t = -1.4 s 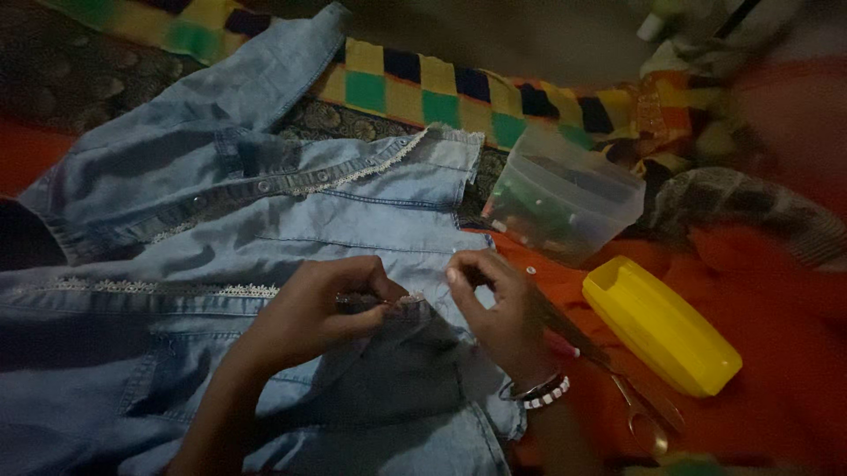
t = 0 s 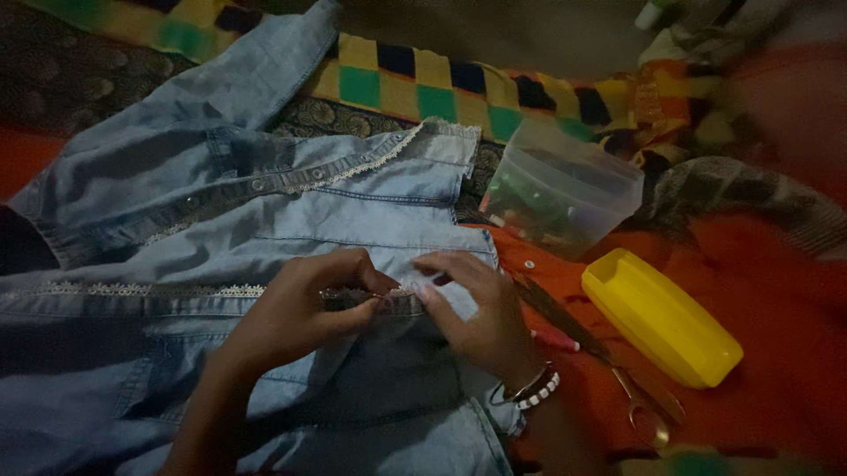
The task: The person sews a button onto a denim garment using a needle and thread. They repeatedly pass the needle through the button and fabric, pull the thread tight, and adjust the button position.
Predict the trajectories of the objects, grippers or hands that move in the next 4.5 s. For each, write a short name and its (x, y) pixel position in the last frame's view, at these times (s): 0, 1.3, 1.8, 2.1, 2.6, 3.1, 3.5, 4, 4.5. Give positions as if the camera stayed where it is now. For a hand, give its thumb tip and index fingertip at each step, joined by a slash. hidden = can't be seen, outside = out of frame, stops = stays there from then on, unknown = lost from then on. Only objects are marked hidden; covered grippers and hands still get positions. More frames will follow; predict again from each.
sewing needle with pink thread: (417, 280) (506, 231) (506, 230) (505, 231) (501, 232) (512, 228) (518, 228) (512, 225) (435, 272)
left hand: (376, 308)/(380, 300) (385, 307)/(397, 287) (377, 305)/(388, 283) (375, 300)/(385, 284) (372, 301)/(389, 301) (361, 294)/(379, 289) (368, 291)/(374, 294) (365, 294)/(377, 289) (367, 294)/(381, 290)
right hand: (426, 290)/(417, 263) (510, 235)/(509, 234) (511, 235)/(512, 235) (511, 235)/(511, 230) (505, 236)/(508, 233) (520, 232)/(521, 228) (524, 230)/(525, 227) (517, 232)/(513, 226) (445, 274)/(452, 252)

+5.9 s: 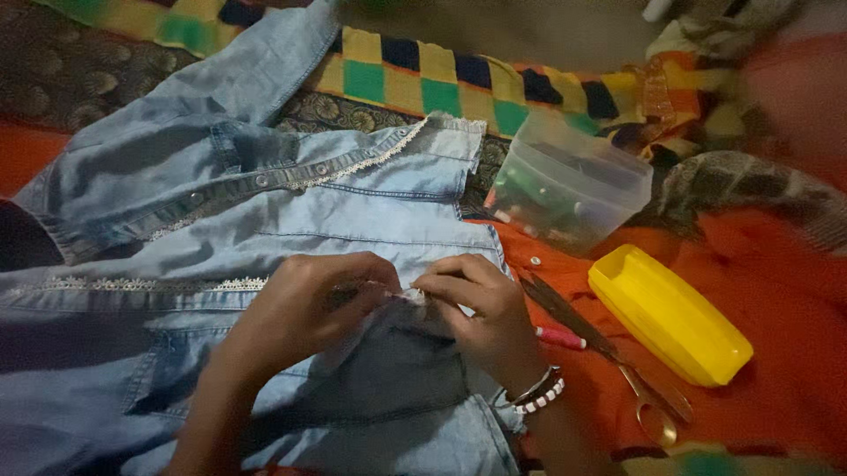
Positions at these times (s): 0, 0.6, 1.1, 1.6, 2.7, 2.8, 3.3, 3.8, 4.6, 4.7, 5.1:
left hand: (382, 299)/(392, 287) (392, 302)/(399, 292) (396, 303)/(402, 291) (395, 298)/(402, 288) (401, 313)/(411, 286) (402, 314)/(411, 290) (403, 310)/(414, 281) (401, 315)/(415, 286) stops
right hand: (431, 298)/(422, 282) (436, 304)/(424, 291) (438, 299)/(428, 292) (436, 301)/(422, 293) (435, 302)/(422, 298) (433, 303)/(420, 300) (435, 303)/(426, 299) (435, 307)/(423, 301) stops

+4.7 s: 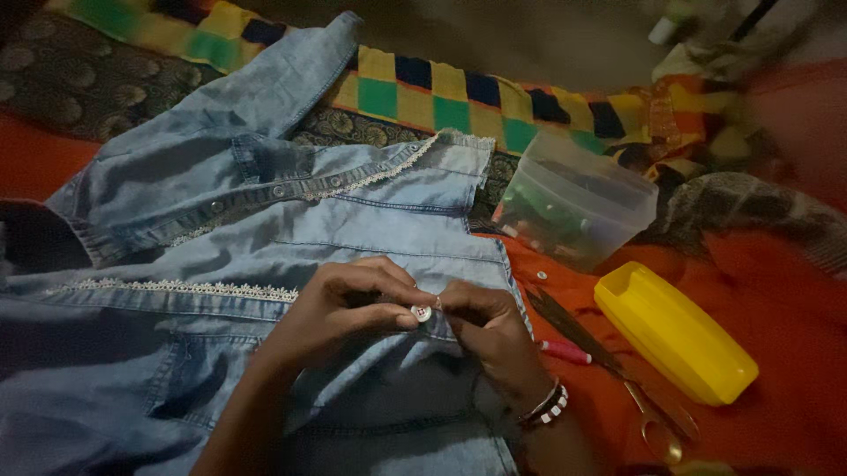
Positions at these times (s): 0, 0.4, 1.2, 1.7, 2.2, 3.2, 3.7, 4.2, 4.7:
right hand: (439, 318)/(430, 315) (438, 317)/(429, 315) (443, 314)/(432, 307) (443, 316)/(432, 310) (445, 313)/(433, 306) (443, 316)/(432, 301) (445, 313)/(432, 302) (446, 310)/(434, 296) (443, 307)/(430, 294)

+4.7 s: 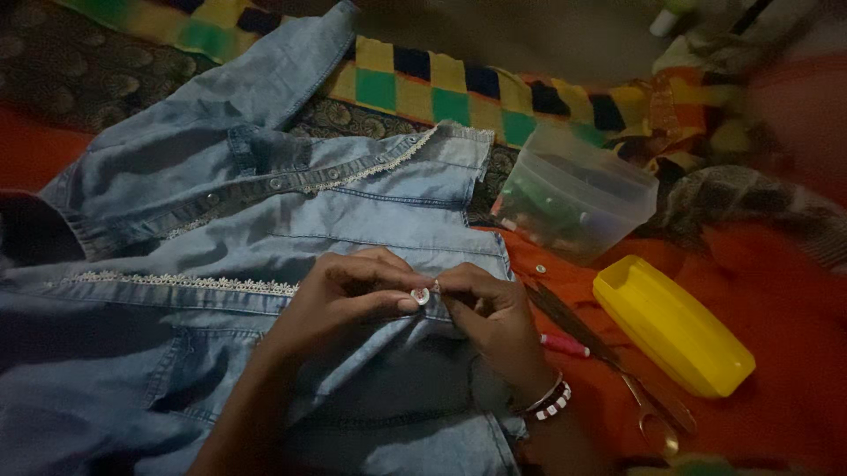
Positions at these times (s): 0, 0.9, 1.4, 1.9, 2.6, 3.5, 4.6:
sewing needle with pink thread: hidden (462, 262) (467, 255) (444, 274) (434, 286) (429, 288) hidden
left hand: (411, 305)/(422, 283) (402, 295)/(410, 257) (400, 292)/(413, 279) (395, 295)/(390, 294) (396, 309)/(385, 321) (399, 310)/(401, 306) (412, 312)/(416, 288)
right hand: (443, 302)/(431, 288) (471, 269)/(466, 261) (476, 266)/(477, 253) (464, 290)/(456, 274) (452, 305)/(444, 285) (450, 313)/(439, 288) (453, 311)/(435, 290)

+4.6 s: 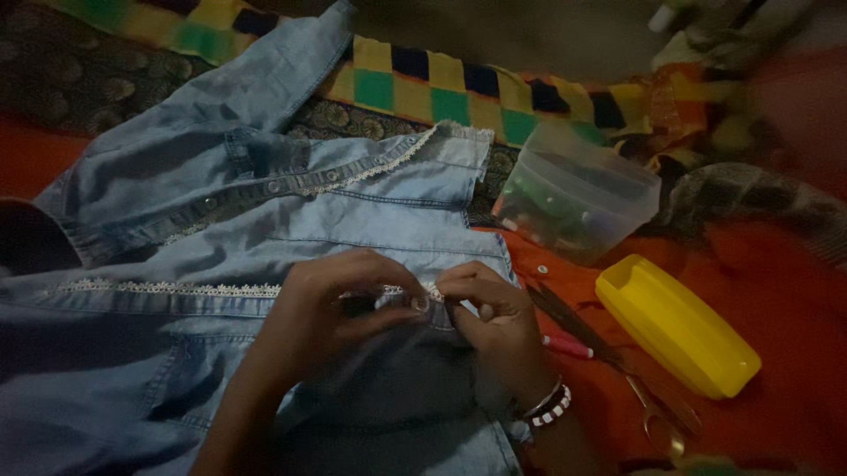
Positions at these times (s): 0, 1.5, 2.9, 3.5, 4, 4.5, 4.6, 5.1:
left hand: (412, 317)/(416, 292) (418, 319)/(419, 291) (417, 299)/(416, 277) stops
right hand: (454, 315)/(436, 293) (444, 308)/(450, 279) (432, 296)/(438, 281) (433, 295)/(438, 285) (434, 297)/(437, 289) (432, 300)/(436, 292) (432, 301)/(436, 290) (435, 298)/(433, 285)

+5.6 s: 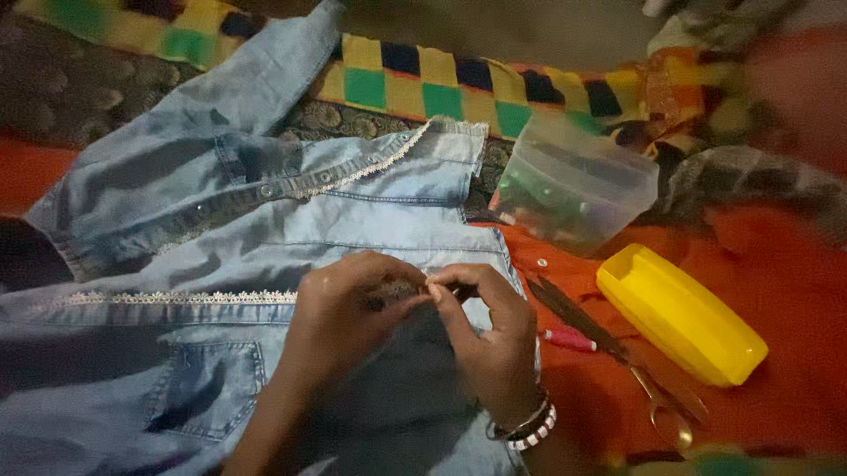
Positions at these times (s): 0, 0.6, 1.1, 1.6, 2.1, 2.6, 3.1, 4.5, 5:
white four-hole button: hidden hidden hidden (430, 291) (419, 285) (416, 282) (421, 287) (409, 283) (417, 288)
sewing needle with pink thread: (427, 282) (430, 287) (425, 290) (447, 280) (487, 260) (497, 242) (434, 271) (537, 236) (427, 283)
left hand: (421, 300)/(413, 275) (421, 303)/(412, 280) (415, 306)/(411, 280) (415, 303)/(414, 281) (413, 298)/(410, 278) (413, 296)/(405, 273) (416, 305)/(410, 280) (405, 292)/(399, 275) (409, 306)/(408, 280)
right hand: (435, 291)/(436, 277) (437, 293)/(441, 281) (435, 297)/(438, 285) (457, 285)/(458, 276) (497, 267)/(494, 260) (504, 254)/(510, 237) (451, 283)/(443, 261) (542, 241)/(541, 229) (434, 294)/(430, 270)

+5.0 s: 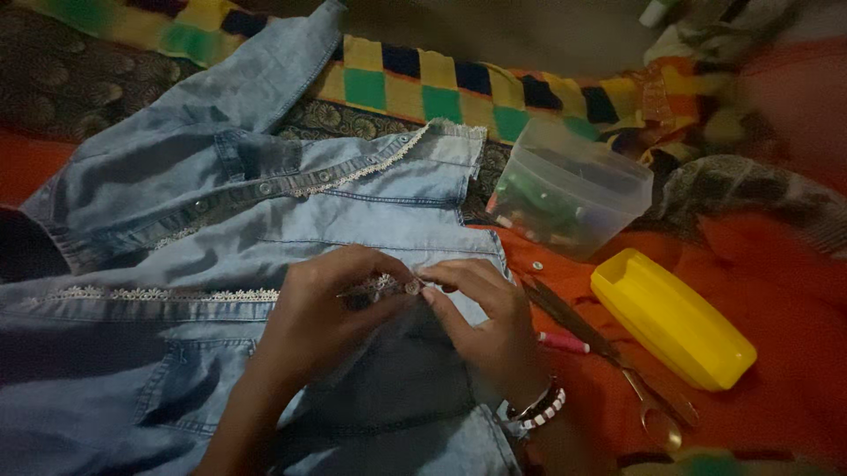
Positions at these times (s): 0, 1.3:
white four-hole button: (412, 287) (397, 276)
sewing needle with pink thread: (422, 282) (537, 234)
left hand: (404, 304)/(403, 279) (392, 291)/(387, 270)
right hand: (428, 293)/(425, 269) (541, 239)/(539, 237)

